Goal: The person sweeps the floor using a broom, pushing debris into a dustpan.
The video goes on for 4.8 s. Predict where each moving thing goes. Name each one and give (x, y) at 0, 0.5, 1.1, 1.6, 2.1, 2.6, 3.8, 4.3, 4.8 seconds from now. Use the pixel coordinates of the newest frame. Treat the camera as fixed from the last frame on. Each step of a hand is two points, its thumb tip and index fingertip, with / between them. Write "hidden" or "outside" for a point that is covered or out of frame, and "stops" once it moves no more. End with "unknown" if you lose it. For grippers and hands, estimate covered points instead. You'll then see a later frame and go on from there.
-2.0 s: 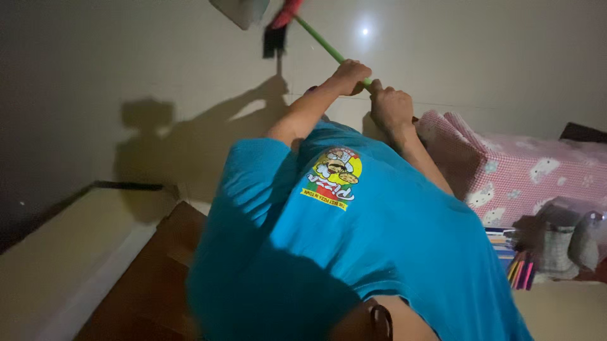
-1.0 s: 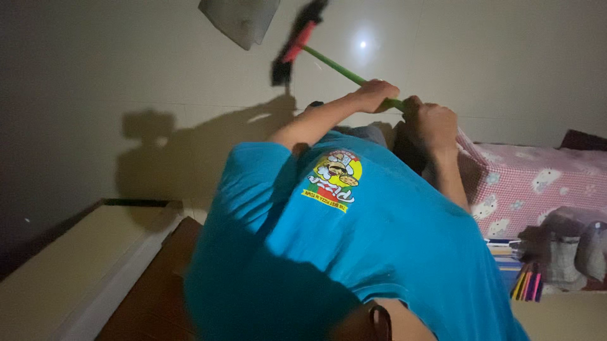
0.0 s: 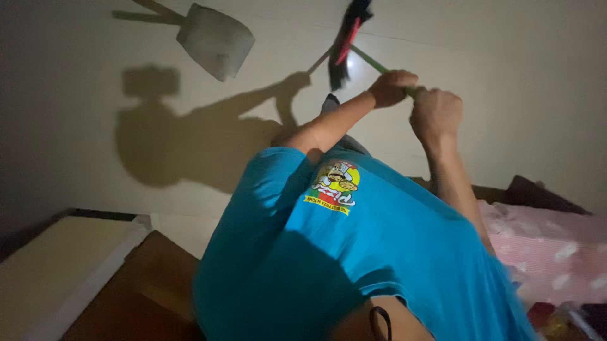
broom with green handle and red head: (363, 56) (362, 19) (336, 8) (334, 23) (349, 50) (332, 68) (296, 59) (305, 67) (284, 50)
left hand: (416, 87)/(406, 89) (399, 26)/(398, 17) (350, 31)/(349, 16) (363, 49)/(358, 48) (377, 79)/(372, 79) (385, 87)/(380, 91) (340, 95)/(345, 96) (346, 109)/(354, 102) (322, 91)/(324, 81)
right hand: (423, 101)/(424, 105) (384, 30)/(381, 23) (341, 53)/(339, 35) (342, 75)/(339, 56) (354, 94)/(349, 79) (393, 100)/(395, 101) (357, 110)/(359, 103) (362, 121)/(365, 108) (334, 101)/(335, 90)

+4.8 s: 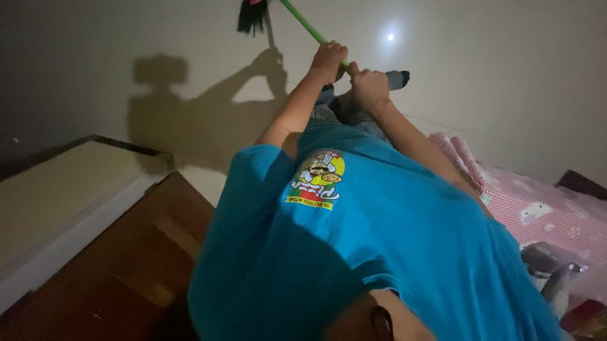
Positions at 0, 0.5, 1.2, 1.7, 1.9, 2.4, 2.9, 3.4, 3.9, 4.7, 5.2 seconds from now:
broom with green handle and red head: (301, 19) (335, 44) (323, 35) (293, 41) (275, 66) (286, 47) (308, 44) (324, 44) (338, 24) (343, 38) (323, 17)
left hand: (340, 67)/(343, 56) (384, 82)/(378, 82) (372, 75)/(368, 74) (352, 75)/(364, 66) (345, 72)/(342, 73) (348, 67)/(345, 69) (372, 76)/(375, 73) (377, 79)/(372, 82) (390, 75)/(385, 75) (393, 87)/(393, 79) (384, 68)/(386, 61)
right hand: (353, 81)/(355, 69) (390, 99)/(394, 84) (372, 90)/(374, 80) (387, 85)/(384, 80) (372, 81)/(361, 72) (367, 75)/(366, 69) (393, 89)/(391, 75) (389, 92)/(391, 79) (400, 96)/(405, 82) (407, 100)/(412, 88) (405, 86)/(406, 76)

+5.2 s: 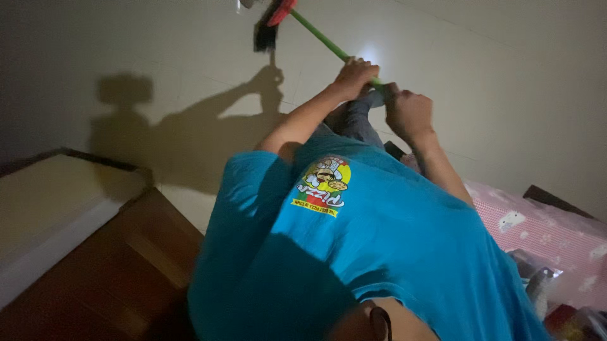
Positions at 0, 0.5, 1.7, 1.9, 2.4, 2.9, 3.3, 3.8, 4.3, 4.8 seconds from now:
broom with green handle and red head: (316, 33) (319, 44) (349, 56) (325, 45) (290, 34) (321, 52) (335, 50) (328, 49) (390, 36) (392, 22)
left hand: (371, 85)/(373, 78) (365, 86)/(364, 81) (407, 90)/(399, 89) (379, 75)/(375, 73) (352, 67)/(350, 65) (369, 80)/(365, 80) (396, 84)/(392, 82) (388, 70)/(381, 72) (410, 82)/(401, 76) (400, 64)/(393, 61)
right hand: (390, 101)/(391, 92) (374, 103)/(377, 93) (424, 106)/(425, 96) (398, 90)/(400, 81) (367, 84)/(364, 71) (384, 99)/(385, 92) (419, 102)/(417, 94) (407, 85)/(409, 82) (397, 83)/(397, 84) (387, 76)/(387, 78)

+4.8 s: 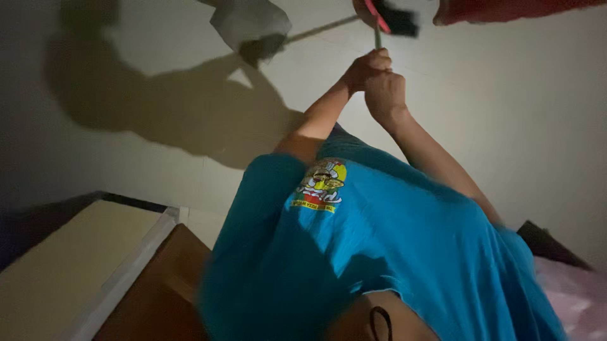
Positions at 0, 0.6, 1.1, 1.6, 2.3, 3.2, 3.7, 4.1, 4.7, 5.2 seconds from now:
broom with green handle and red head: (377, 36) (353, 23) (353, 32) (369, 64) (365, 92) (375, 78) (370, 75) (373, 87) (384, 96) (354, 105)
left hand: (391, 74)/(383, 72) (364, 56)/(362, 54) (375, 61)/(372, 60) (385, 103)/(381, 99) (405, 129)/(405, 128) (379, 80)/(370, 76) (394, 117)/(390, 106) (392, 132)/(385, 129) (399, 143)/(403, 139) (384, 150)/(384, 149)
right hand: (378, 87)/(378, 89) (352, 86)/(351, 83) (362, 89)/(363, 82) (375, 117)/(379, 116) (419, 146)/(420, 139) (376, 98)/(379, 91) (393, 127)/(393, 120) (393, 147)/(396, 153) (424, 164)/(428, 157) (406, 154)/(410, 152)

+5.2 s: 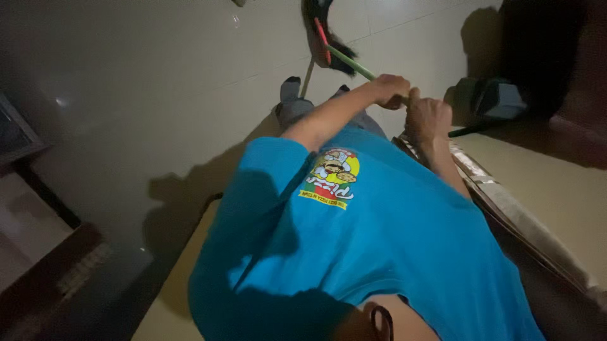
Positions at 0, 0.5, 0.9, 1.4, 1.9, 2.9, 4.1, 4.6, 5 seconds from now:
broom with green handle and red head: (348, 61) (344, 43) (320, 37) (333, 42) (339, 50) (335, 45) (334, 50) (328, 42) (322, 38)
left hand: (397, 102)/(396, 101) (395, 65)/(393, 66) (391, 75)/(389, 71) (388, 79)/(381, 78) (396, 92)/(397, 88) (375, 88)/(375, 86) (390, 91)/(389, 85) (389, 81)/(385, 75) (378, 77)/(375, 70)
right hand: (417, 103)/(422, 99) (407, 72)/(412, 66) (406, 74)/(418, 74) (396, 82)/(403, 81) (409, 101)/(417, 100) (391, 93)/(396, 93) (408, 95)/(414, 97) (400, 87)/(404, 87) (388, 77)/(394, 80)

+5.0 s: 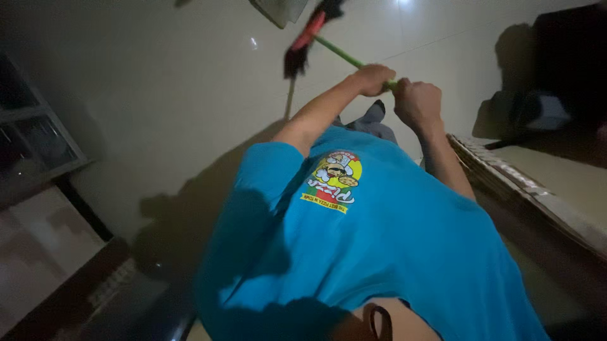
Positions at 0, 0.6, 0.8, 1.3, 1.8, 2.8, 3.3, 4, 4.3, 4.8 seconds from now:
broom with green handle and red head: (336, 50) (342, 52) (328, 39) (340, 47) (319, 58) (345, 63) (348, 60) (344, 37) (340, 56) (355, 45)
left hand: (389, 89)/(386, 82) (395, 94)/(393, 87) (388, 86)/(384, 77) (389, 86)/(384, 83) (386, 84)/(386, 85) (399, 103)/(399, 100) (403, 100)/(404, 97) (384, 88)/(387, 85) (378, 97)/(379, 97) (383, 90)/(383, 89)
right hand: (399, 89)/(405, 92) (403, 96)/(410, 97) (394, 86)/(400, 89) (395, 91)/(402, 94) (404, 90)/(405, 91) (419, 107)/(418, 102) (415, 107)/(419, 109) (392, 101)/(397, 96) (384, 106)/(385, 100) (392, 100)/(393, 98)

